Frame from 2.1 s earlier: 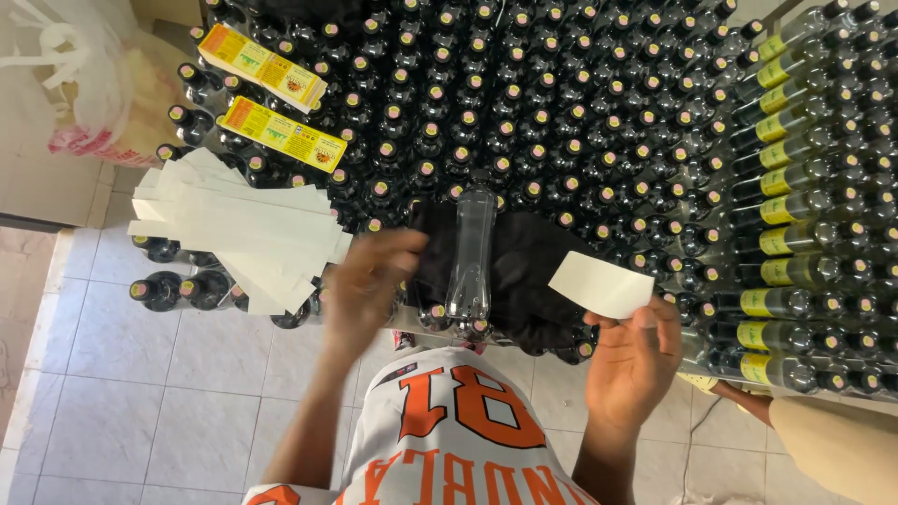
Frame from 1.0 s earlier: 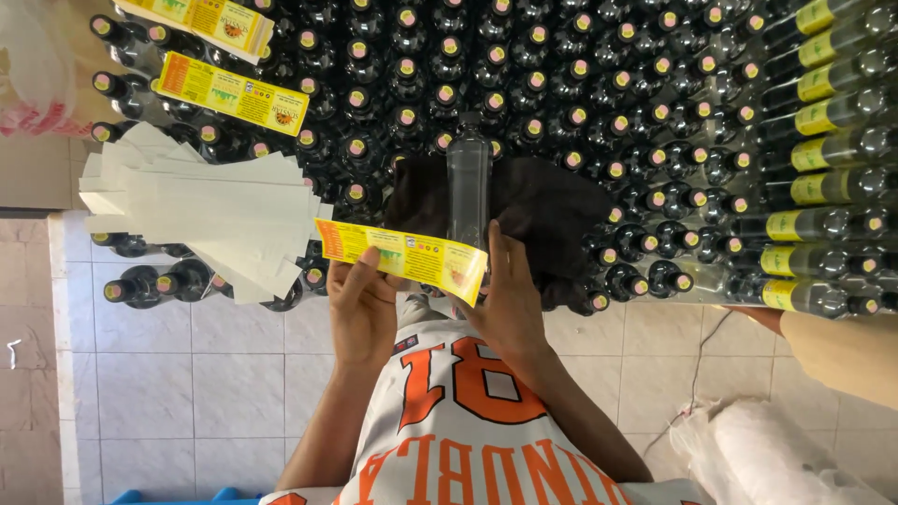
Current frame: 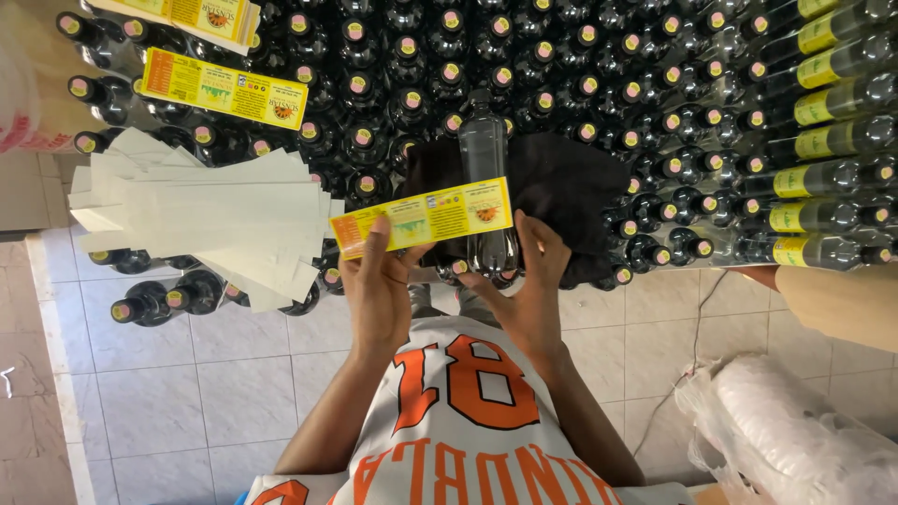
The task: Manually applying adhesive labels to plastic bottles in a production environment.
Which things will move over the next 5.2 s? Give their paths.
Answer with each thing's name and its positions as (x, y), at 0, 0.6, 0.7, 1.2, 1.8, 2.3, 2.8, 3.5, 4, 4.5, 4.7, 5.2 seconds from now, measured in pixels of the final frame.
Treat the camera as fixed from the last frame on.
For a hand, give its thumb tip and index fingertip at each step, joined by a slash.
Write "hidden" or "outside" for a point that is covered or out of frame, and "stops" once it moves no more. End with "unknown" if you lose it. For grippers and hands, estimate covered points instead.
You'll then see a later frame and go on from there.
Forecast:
yellow adhesive label: (422, 219) (517, 223) (514, 213) (496, 178) (521, 238) (519, 277) (510, 240) (507, 205) (506, 175) stops
left hand: (384, 224)/(380, 218) (477, 223)/(467, 218) (471, 211)/(461, 208) (460, 176)/(453, 178) (410, 212)/(466, 223) (514, 282)/(517, 250) (476, 238)/(472, 237) (474, 212)/(465, 221) (476, 179)/(467, 188) (478, 177)/(474, 177) stops
right hand: (463, 275)/(520, 212) (541, 224)/(567, 202) (537, 214)/(556, 196) (509, 174)/(522, 171) (532, 230)/(544, 237) (538, 285)/(526, 264) (522, 315)/(536, 229) (516, 202)/(530, 207) (510, 170)/(523, 171) stops

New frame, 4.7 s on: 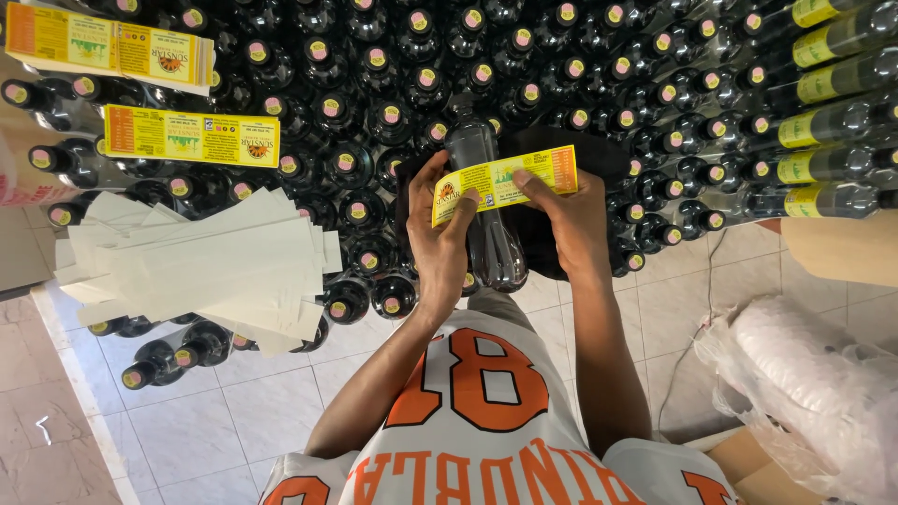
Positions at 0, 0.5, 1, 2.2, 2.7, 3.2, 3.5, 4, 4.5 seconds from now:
clear plastic bottle with black cap: (484, 194) (484, 194) (484, 194) (525, 171) (658, 172) (686, 189) (648, 212) (612, 246) (581, 211)
yellow adhesive label: (504, 181) (503, 182) (504, 184) (547, 190) (666, 231) (677, 253) (653, 275) (635, 303) (608, 234)
left hand: (475, 197)/(470, 200) (475, 197)/(469, 201) (477, 197)/(469, 201) (522, 206)/(483, 159) (642, 241)/(603, 206) (672, 261)/(667, 227) (655, 287)/(649, 215) (608, 315)/(607, 200) (603, 254)/(573, 167)
right hand: (510, 177)/(519, 171) (510, 177)/(518, 171) (508, 178)/(517, 172) (564, 197)/(562, 187) (577, 281)/(594, 218) (577, 248)/(651, 194) (572, 256)/(631, 202) (569, 282)/(622, 219) (591, 301)/(572, 229)

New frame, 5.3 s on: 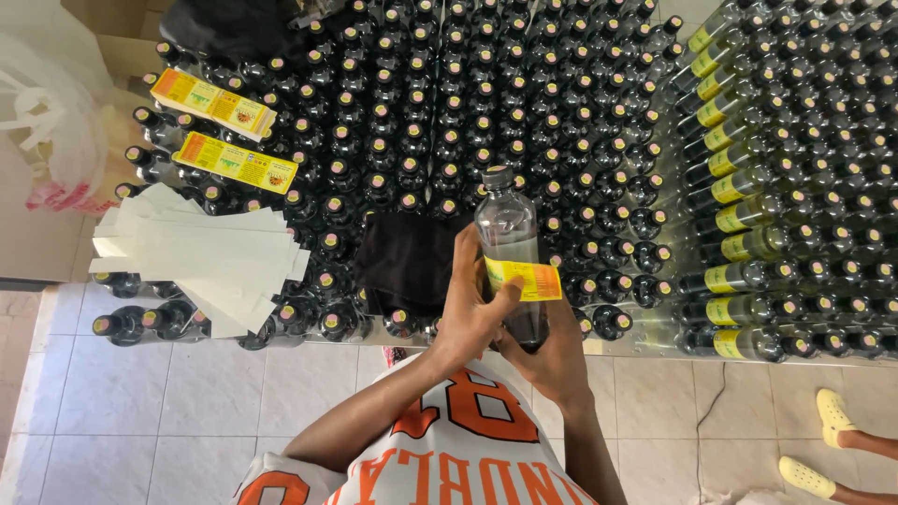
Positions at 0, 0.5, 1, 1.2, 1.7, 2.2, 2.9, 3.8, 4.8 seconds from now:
clear plastic bottle with black cap: (512, 255) (514, 256) (522, 261) (526, 260) (520, 261) (529, 260) (539, 254) (606, 265) (841, 229)
yellow adhesive label: (519, 281) (521, 281) (529, 282) (530, 282) (522, 276) (526, 279) (539, 275) (608, 280) (821, 230)
left hand: (521, 290)/(494, 219) (523, 269)/(478, 192) (528, 269)/(480, 196) (538, 281)/(495, 216) (518, 268)/(485, 211) (531, 274)/(506, 208) (550, 269)/(543, 226) (635, 288)/(619, 253) (734, 339)/(734, 282)
right hand: (495, 330)/(520, 282) (502, 326)/(548, 272) (507, 323)/(557, 275) (506, 322)/(558, 275) (560, 309)/(580, 261) (546, 279)/(550, 272) (522, 325)/(577, 256) (580, 325)/(654, 277) (869, 230)/(886, 217)

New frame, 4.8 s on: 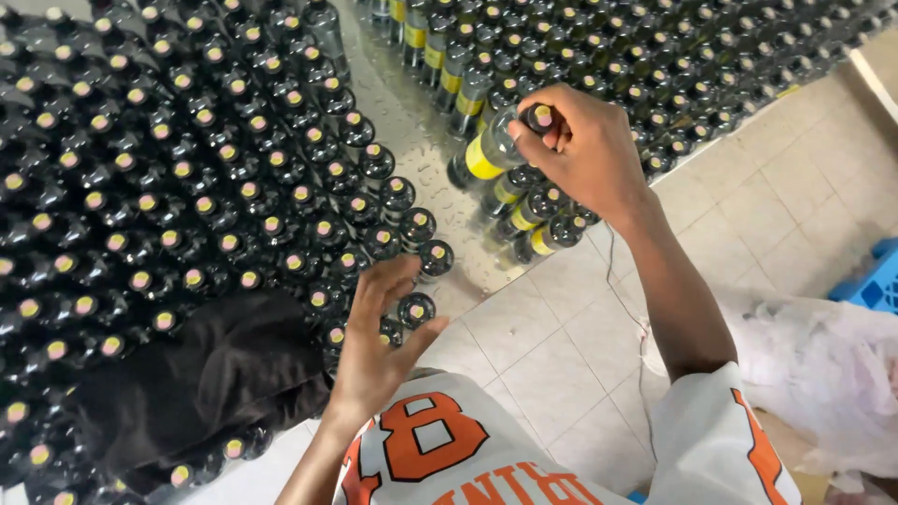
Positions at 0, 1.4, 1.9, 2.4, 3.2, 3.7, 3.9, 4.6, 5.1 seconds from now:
clear plastic bottle with black cap: hidden hidden (294, 27) (113, 338) (110, 434) (104, 423) (95, 424) stops
black cloth: (203, 382) (203, 382) (203, 382) (203, 382) (203, 382) (203, 382) (207, 386) (128, 438) (193, 398)
right hand: (516, 135)/(520, 115) (339, 41)/outside (323, 38)/outside (228, 228)/(238, 176) (116, 361)/(136, 313) (129, 360)/(148, 310) (238, 321)/(250, 296) (159, 381)/(154, 370) (288, 303)/(286, 274)

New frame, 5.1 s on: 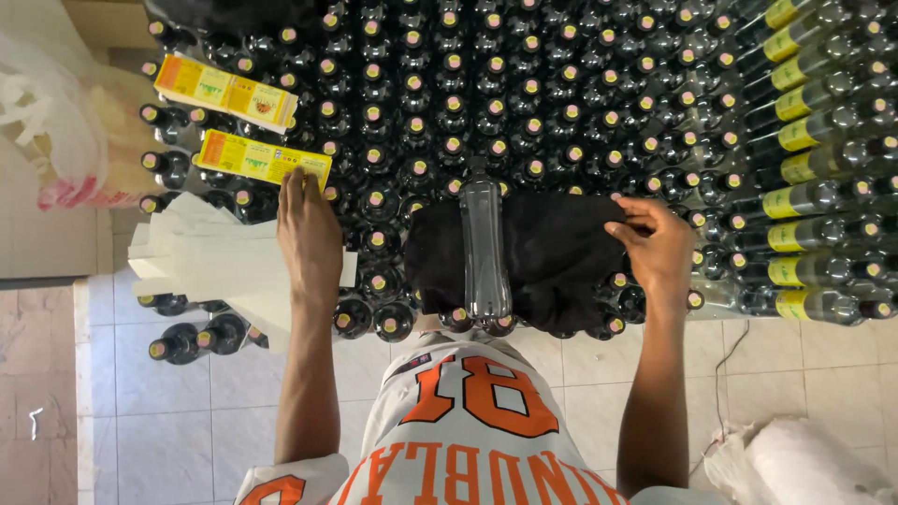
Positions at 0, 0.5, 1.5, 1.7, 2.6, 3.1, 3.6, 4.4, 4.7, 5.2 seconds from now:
yellow adhesive label: (264, 159) (273, 156) (523, 275) (550, 300) (587, 318) (547, 288) (584, 268) (545, 263) (630, 270) (520, 339)
white backing paper strip: hidden hidden (516, 268) (542, 292) (572, 311) (533, 292) (541, 292) (265, 211) (245, 259) (240, 258)
left hand: (325, 195)/(312, 177) (305, 189)/(306, 180) (508, 291)/(508, 274) (529, 296)/(525, 276) (565, 296)/(566, 283) (539, 272)/(524, 241) (548, 330)/(552, 276) (177, 229)/(202, 214) (147, 259)/(132, 240) (509, 368)/(505, 319)
right hand: (602, 224)/(617, 199) (611, 234)/(627, 219) (515, 291)/(534, 263) (531, 304)/(546, 276) (591, 289)/(591, 284) (621, 305)/(617, 281) (584, 298)/(574, 297) (623, 269)/(615, 272) (669, 287)/(654, 290) (529, 377)/(520, 350)

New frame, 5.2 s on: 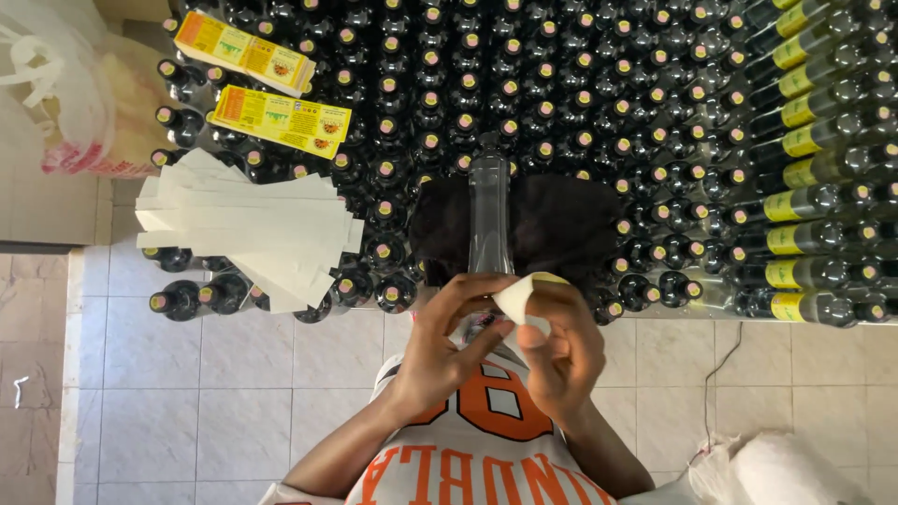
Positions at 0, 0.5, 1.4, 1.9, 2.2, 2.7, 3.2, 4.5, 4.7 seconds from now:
clear plastic bottle with black cap: (490, 217) (490, 217) (490, 217) (490, 217) (490, 217) (490, 217) (490, 217) (607, 214) (602, 212)
yellow adhesive label: (522, 297) (484, 272) (500, 209) (501, 206) (500, 206) (499, 206) (498, 208) (581, 243) (590, 251)
left hand: (508, 329)/(508, 278) (448, 266)/(449, 262) (472, 207)/(467, 209) (474, 202)/(468, 207) (475, 200)/(469, 208) (474, 202)/(468, 209) (473, 205)/(466, 210) (555, 229)/(523, 201) (575, 246)/(572, 226)
right hand: (529, 330)/(521, 308) (510, 283)/(511, 288) (511, 202)/(520, 209) (511, 199)/(520, 208) (510, 199)/(519, 207) (511, 199)/(519, 207) (510, 200)/(518, 206) (525, 266)/(556, 223) (529, 258)/(556, 227)

